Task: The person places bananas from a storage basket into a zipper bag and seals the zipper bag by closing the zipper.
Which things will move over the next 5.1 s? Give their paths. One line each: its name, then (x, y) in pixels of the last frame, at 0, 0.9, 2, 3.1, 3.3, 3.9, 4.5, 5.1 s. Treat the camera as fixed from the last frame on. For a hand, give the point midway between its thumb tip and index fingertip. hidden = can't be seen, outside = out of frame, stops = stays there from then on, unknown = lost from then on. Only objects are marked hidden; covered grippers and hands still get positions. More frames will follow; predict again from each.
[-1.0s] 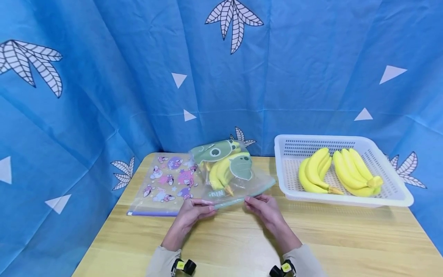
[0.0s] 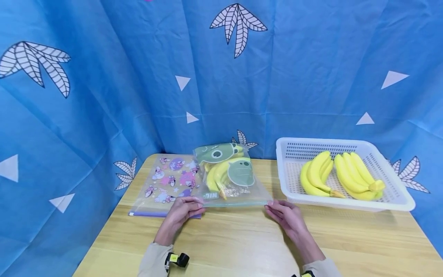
green-printed zipper bag of bananas: (230, 176) (255, 178) stops
purple cartoon zipper bag: (168, 185) (168, 185) (172, 185) (184, 174) (188, 173) (199, 185) (208, 189) (218, 181)
left hand: (200, 206) (220, 198) (177, 207) (175, 180) (183, 179) (209, 185) (223, 192) (225, 191)
right hand: (269, 203) (288, 218) (290, 210) (263, 197) (253, 194) (237, 193) (234, 198) (249, 190)

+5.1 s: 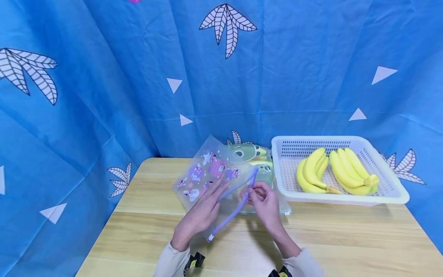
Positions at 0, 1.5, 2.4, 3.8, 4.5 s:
left hand: (221, 193) (209, 177) (200, 178) (186, 168) (200, 161)
right hand: (245, 190) (243, 188) (225, 200) (234, 195) (272, 178)

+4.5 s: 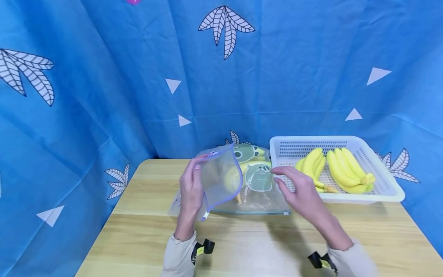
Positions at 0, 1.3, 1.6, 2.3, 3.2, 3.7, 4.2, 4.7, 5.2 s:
purple cartoon zipper bag: (215, 181) (211, 182) (211, 182) (212, 186) (211, 178) (200, 181) (197, 180) (199, 178) (213, 176)
banana bunch with orange stem: (311, 167) (308, 171) (309, 167) (312, 154) (273, 170) (255, 171) (240, 175) (236, 171) (235, 170)
left hand: (199, 162) (197, 161) (197, 160) (200, 163) (200, 159) (214, 156) (214, 156) (214, 155) (209, 163)
right hand: (271, 178) (320, 188) unknown

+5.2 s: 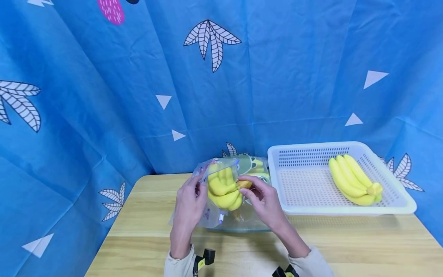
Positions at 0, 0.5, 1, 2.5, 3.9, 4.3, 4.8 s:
purple cartoon zipper bag: (206, 192) (202, 190) (199, 185) (195, 177) (194, 183) stops
banana bunch with orange stem: (224, 189) (219, 189) (215, 186) (210, 176) (215, 189) (214, 186) (206, 177)
right hand: (236, 186) (226, 191) (223, 192) (212, 182) (223, 184) (223, 185) (216, 179)

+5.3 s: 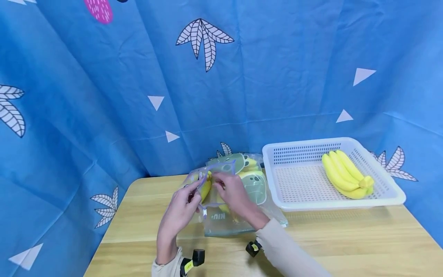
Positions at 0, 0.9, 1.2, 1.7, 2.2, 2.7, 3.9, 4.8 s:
purple cartoon zipper bag: (206, 185) (204, 189) (202, 189) (200, 191) stops
banana bunch with yellow stem: (345, 175) (345, 175) (345, 175) (345, 175) (342, 177) (339, 180) (332, 182) (320, 165)
right hand: (209, 180) (265, 170) (304, 162) (346, 165) (362, 187) (349, 183) (351, 188) (346, 155)

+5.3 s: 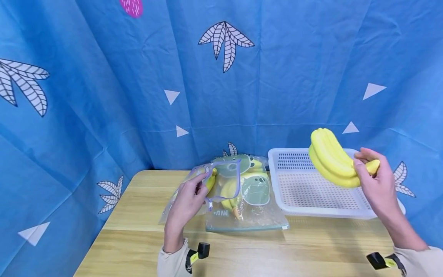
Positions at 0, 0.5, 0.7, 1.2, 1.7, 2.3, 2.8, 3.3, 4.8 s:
purple cartoon zipper bag: (207, 187) (206, 187) (206, 187) (207, 187) (206, 188) (206, 187) (200, 179) (197, 179) (198, 182)
banana bunch with yellow stem: (335, 160) (342, 156) (345, 154) (343, 153) (323, 157) (277, 173) (236, 175) (227, 186) (220, 192)

